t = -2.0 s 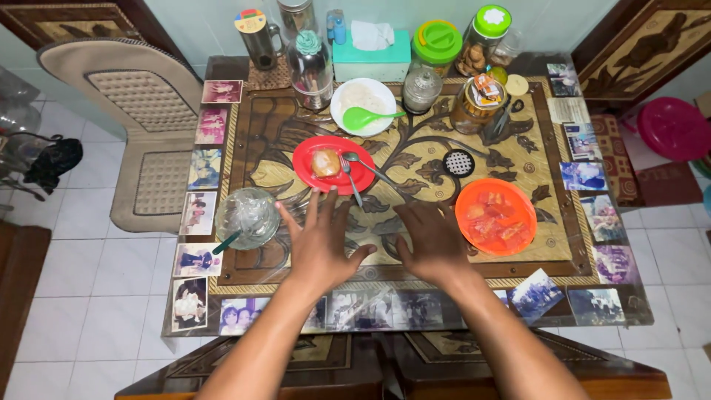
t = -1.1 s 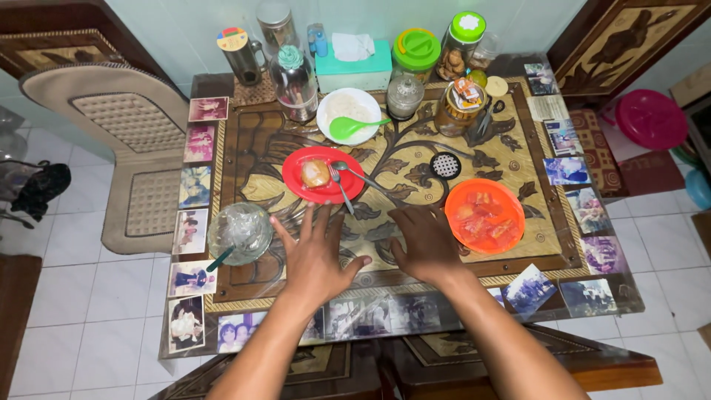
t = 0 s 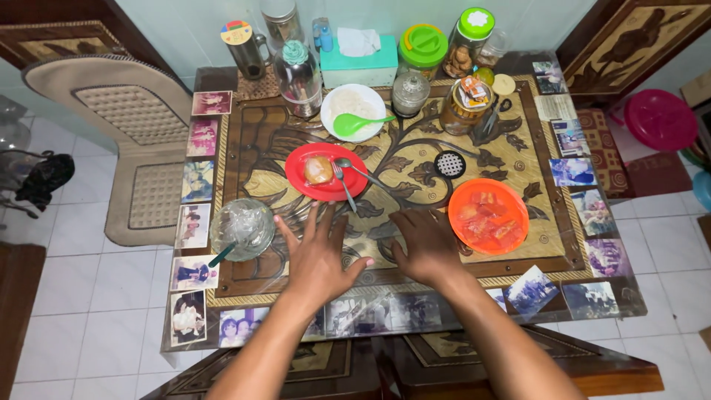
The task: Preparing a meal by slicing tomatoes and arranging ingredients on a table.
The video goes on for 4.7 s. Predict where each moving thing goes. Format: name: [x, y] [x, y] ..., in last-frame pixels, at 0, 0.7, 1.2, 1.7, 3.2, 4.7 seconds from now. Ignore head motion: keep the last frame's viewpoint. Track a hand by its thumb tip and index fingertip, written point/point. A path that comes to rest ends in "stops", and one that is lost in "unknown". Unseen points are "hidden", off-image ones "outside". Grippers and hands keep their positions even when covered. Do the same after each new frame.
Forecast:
orange bowl of cut red fruit: [488, 217] [488, 217] [488, 217] [488, 217] [405, 228] [346, 210]
clear plastic wrap: [488, 217] [488, 217] [488, 217] [488, 217] [405, 228] [347, 212]
left hand: [369, 262]/[340, 218] [370, 260]/[341, 210] [367, 258]/[342, 213] [367, 260]/[345, 218] [372, 254]/[357, 229] [291, 207]/[309, 203]
right hand: [392, 243]/[393, 214] [380, 244]/[389, 206] [382, 245]/[390, 210] [396, 233]/[406, 208] [443, 211]/[443, 200] [404, 203]/[399, 206]

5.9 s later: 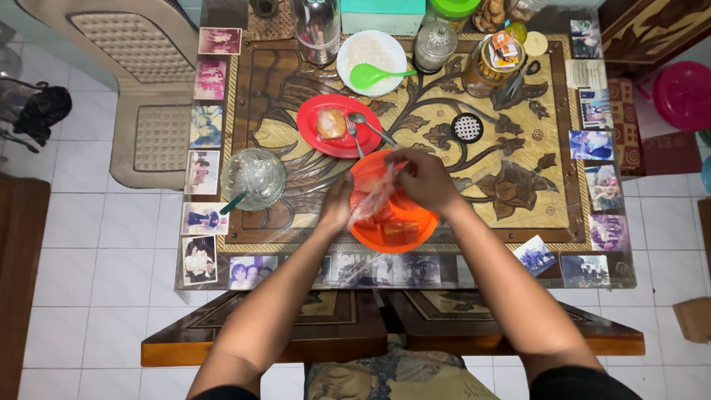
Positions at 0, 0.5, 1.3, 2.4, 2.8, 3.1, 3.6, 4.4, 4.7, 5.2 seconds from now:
orange bowl of cut red fruit: [392, 203] [329, 153] [332, 204] [339, 192] [334, 198] [331, 194] stops
clear plastic wrap: [375, 193] [312, 153] [316, 198] [327, 191] [319, 200] [318, 196] stops
metal fork: [357, 140] [357, 145] [358, 151] [381, 178] [362, 189] [354, 193] [344, 189] [349, 191] [353, 191] [357, 193]
left hand: [348, 175]/[354, 173] [275, 160]/[288, 153] [288, 197]/[293, 198] [338, 205]/[322, 172] [308, 225]/[296, 205] [312, 227]/[301, 206] stops
right hand: [400, 177]/[389, 160] [429, 137]/[426, 132] [365, 174]/[368, 170] [401, 174]/[402, 166] [374, 188]/[376, 186] [370, 192]/[371, 190] [359, 184]/[359, 181] [369, 185]/[367, 184] [374, 184]/[376, 183] [379, 190]/[378, 188]

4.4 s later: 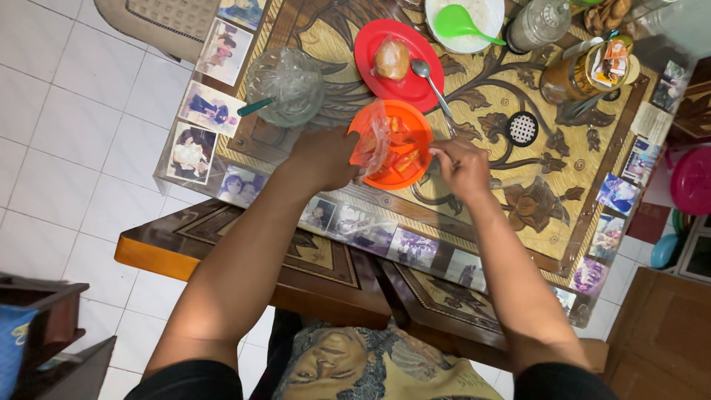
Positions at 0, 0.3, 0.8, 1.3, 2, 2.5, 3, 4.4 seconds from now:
metal fork: [423, 151] [432, 156] [433, 158] [443, 159] [445, 160] [491, 176] hidden [434, 137]
left hand: [357, 173]/[349, 147] [358, 172]/[350, 146] [358, 174]/[350, 146] [361, 176]/[351, 149] [360, 176]/[352, 149] [381, 164]/[382, 116] [380, 164]/[383, 132] [364, 160]/[361, 129]
right hand: [434, 149]/[432, 146] [444, 151]/[445, 150] [443, 159]/[442, 156] [466, 153]/[458, 161] [460, 163]/[460, 160] [552, 197]/[547, 186] [693, 345]/[700, 367] [447, 137]/[447, 132]

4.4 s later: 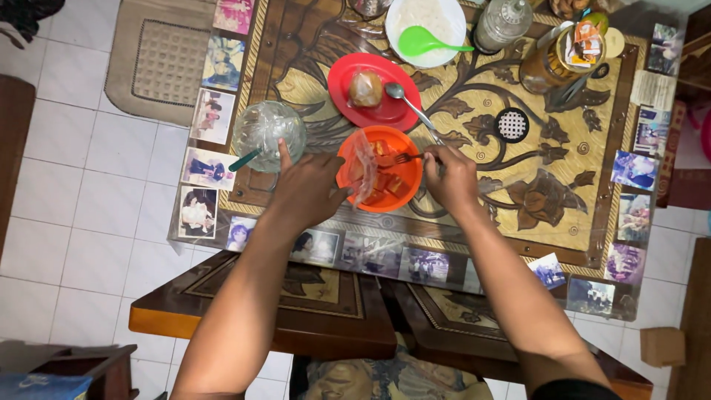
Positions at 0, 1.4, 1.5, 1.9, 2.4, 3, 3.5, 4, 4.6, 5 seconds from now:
orange bowl of cut red fruit: [379, 169] [384, 178] [384, 175] [384, 176] [385, 179] [381, 180] stops
metal fork: [414, 157] [406, 162] [407, 159] [407, 159] [405, 164] [412, 167] [423, 177] [427, 188] [407, 198] [406, 203]
left hand: [346, 193]/[340, 164] [343, 200]/[340, 169] [345, 201]/[341, 171] [355, 220]/[344, 187] [344, 171]/[342, 172] [342, 166]/[342, 167] [354, 207]/[342, 189] [348, 218]/[338, 195] [352, 231]/[340, 216] [354, 234]/[345, 212]
right hand: [428, 155]/[427, 150] [423, 163]/[414, 161] [420, 162]/[416, 160] [423, 157]/[418, 153] [422, 171]/[417, 169] [429, 173]/[421, 166] [444, 187]/[443, 180] [442, 206]/[438, 194] [411, 231]/[415, 204] [419, 233]/[416, 200]

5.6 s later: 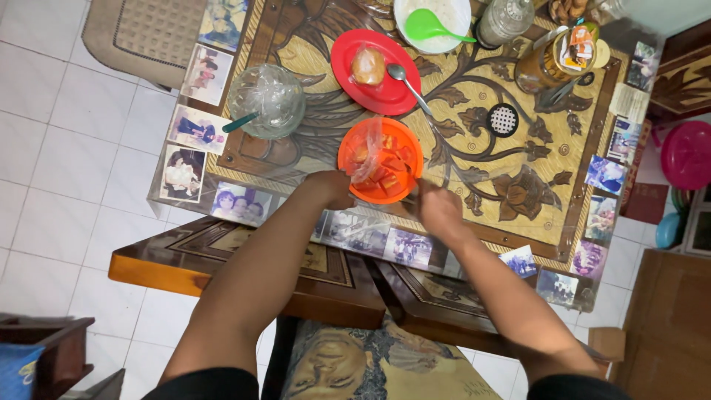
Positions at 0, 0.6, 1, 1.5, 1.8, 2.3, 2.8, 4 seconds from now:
clear plastic wrap: [366, 153] [365, 153] [367, 152] [365, 153] [368, 152] [368, 149] [377, 145] [373, 148]
metal fork: [412, 176] [418, 157] [417, 159] [417, 158] [429, 166] [464, 183] hidden [413, 159]
left hand: [352, 206]/[342, 188] [356, 199]/[348, 177] [361, 192]/[355, 162] [357, 191]/[351, 161] [359, 189]/[350, 162] [361, 178]/[353, 152] [375, 166]/[368, 138] [364, 172]/[355, 145]
right hand: [414, 200]/[417, 177] [428, 172]/[430, 169] [427, 175]/[424, 168] [434, 176]/[427, 169] [439, 174]/[436, 173] [466, 189]/[461, 179] [575, 324]/[538, 307] [422, 166]/[427, 172]

